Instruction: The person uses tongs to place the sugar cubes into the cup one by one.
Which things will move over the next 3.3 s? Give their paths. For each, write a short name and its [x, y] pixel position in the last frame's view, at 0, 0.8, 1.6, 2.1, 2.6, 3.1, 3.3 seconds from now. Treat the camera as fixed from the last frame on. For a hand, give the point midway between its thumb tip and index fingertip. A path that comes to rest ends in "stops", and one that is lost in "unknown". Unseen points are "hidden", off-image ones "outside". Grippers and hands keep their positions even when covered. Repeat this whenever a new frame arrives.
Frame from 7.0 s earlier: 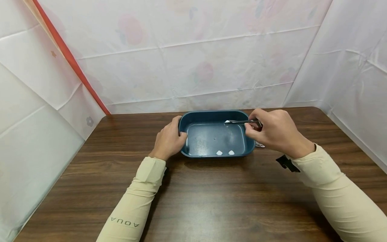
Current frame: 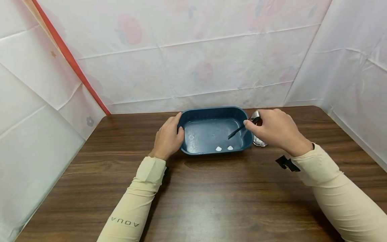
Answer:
metal tongs: [243, 127] [242, 132] [241, 137] [242, 137] stops
white sugar cube: [230, 148] [230, 148] [233, 149] [236, 149] [239, 149] stops
right hand: [247, 126] [244, 132] [244, 135] [245, 135] [246, 135] stops

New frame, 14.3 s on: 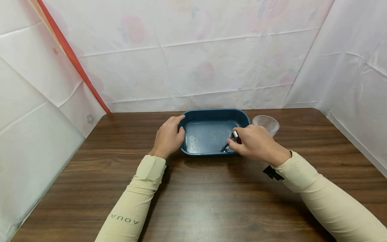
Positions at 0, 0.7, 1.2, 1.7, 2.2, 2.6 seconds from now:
metal tongs: [229, 143] [229, 142] [230, 139] [230, 137] [236, 132] [240, 128]
white sugar cube: [224, 150] [224, 149] [224, 146] [224, 144] [229, 140] [231, 137]
right hand: [229, 142] [229, 141] [231, 138] [231, 138] [236, 133] [242, 129]

